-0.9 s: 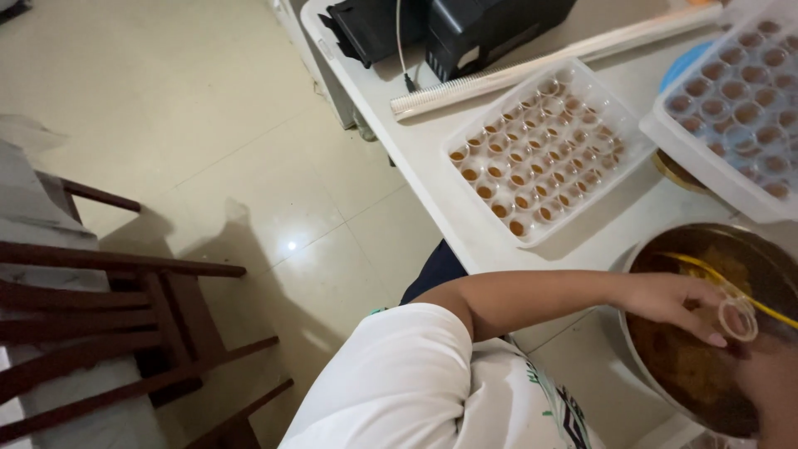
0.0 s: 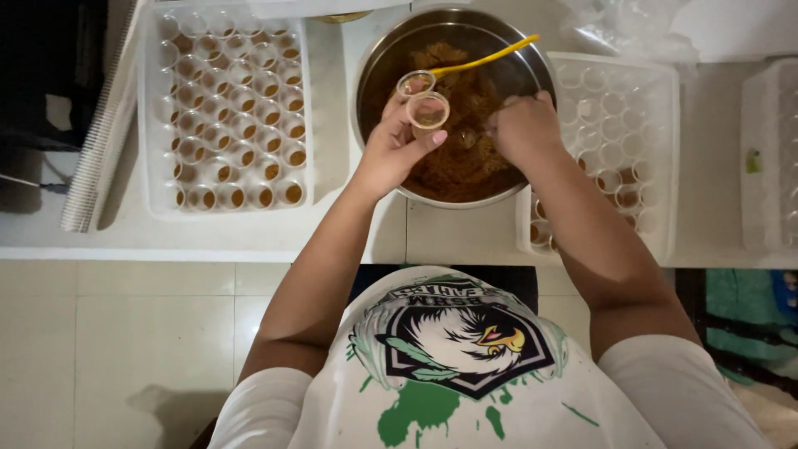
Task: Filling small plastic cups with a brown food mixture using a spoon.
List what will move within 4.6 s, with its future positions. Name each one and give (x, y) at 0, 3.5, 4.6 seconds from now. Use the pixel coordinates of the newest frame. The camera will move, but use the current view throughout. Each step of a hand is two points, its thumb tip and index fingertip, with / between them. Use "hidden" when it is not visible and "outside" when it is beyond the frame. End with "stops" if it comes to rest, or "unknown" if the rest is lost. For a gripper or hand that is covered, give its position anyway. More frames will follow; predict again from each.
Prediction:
small clear plastic cup with hinged lid: (424, 102) (467, 103) (431, 128)
left hand: (441, 136)/(440, 107) (472, 142)/(477, 108) (440, 162)/(435, 134)

